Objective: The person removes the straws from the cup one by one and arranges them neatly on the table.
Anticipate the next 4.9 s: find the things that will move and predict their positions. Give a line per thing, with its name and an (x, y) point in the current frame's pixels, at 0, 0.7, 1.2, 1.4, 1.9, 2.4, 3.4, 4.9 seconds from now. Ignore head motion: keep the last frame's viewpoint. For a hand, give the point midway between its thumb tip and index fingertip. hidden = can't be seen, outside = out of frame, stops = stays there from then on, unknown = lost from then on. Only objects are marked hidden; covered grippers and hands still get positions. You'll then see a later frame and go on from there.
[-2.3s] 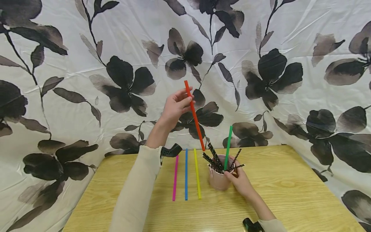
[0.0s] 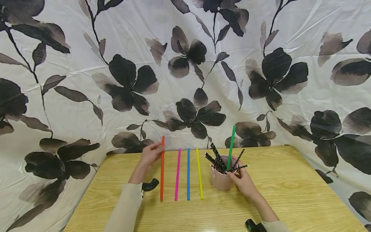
red plastic straw: (162, 169) (164, 172) (165, 174) stops
left hand: (159, 145) (163, 150) (165, 153) (165, 154) (166, 155) (166, 156) (166, 157) (173, 142)

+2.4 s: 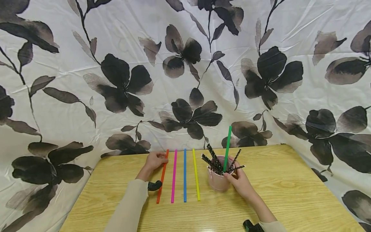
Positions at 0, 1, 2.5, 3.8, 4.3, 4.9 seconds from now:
left hand: (163, 157) (163, 158) (169, 143) (215, 127) (223, 130) (226, 138)

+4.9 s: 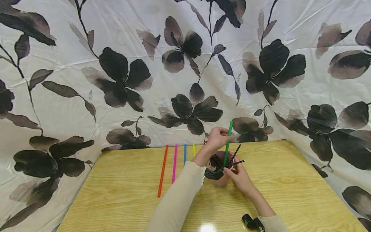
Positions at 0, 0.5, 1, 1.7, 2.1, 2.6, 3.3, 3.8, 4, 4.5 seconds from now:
green plastic straw: (227, 149) (228, 145) (223, 136) (190, 123) (170, 133) (154, 154) (150, 166) (151, 169) (152, 170) (152, 172)
left hand: (226, 134) (227, 134) (220, 119) (187, 101) (168, 111) (153, 132) (146, 146) (149, 150) (151, 151) (151, 153)

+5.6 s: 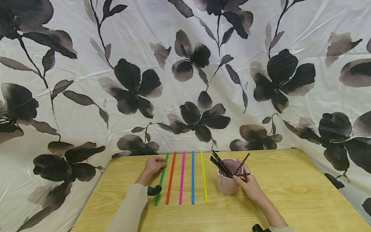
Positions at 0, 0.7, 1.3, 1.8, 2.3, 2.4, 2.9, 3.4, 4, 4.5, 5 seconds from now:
left hand: (161, 161) (161, 161) (161, 161) (160, 160) (160, 162) (160, 161) (160, 161) (160, 161) (160, 161) (158, 158) (175, 159)

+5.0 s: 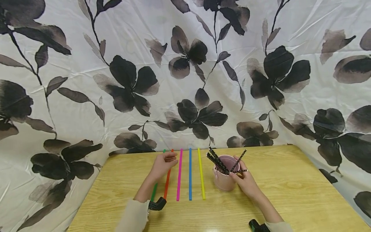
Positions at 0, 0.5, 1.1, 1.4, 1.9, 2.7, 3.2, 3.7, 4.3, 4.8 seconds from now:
black patterned straw: (237, 172) (237, 172) (237, 172) (237, 172) (237, 172) (236, 172) (236, 172) (241, 158) (269, 134) (253, 151)
left hand: (173, 157) (195, 164) (210, 167) stops
right hand: (226, 163) (224, 164) (222, 166) (221, 166) (227, 166) (227, 173) (226, 173) (238, 158) (260, 122) (244, 139)

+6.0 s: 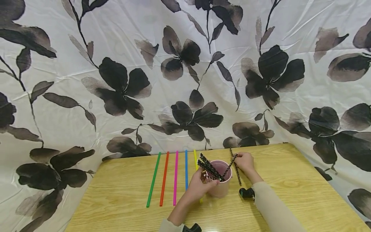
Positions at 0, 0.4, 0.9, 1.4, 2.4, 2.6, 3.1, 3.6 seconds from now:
right hand: (226, 157) (226, 157) (225, 157) (225, 158) (225, 157) (225, 155) (228, 154) (225, 166)

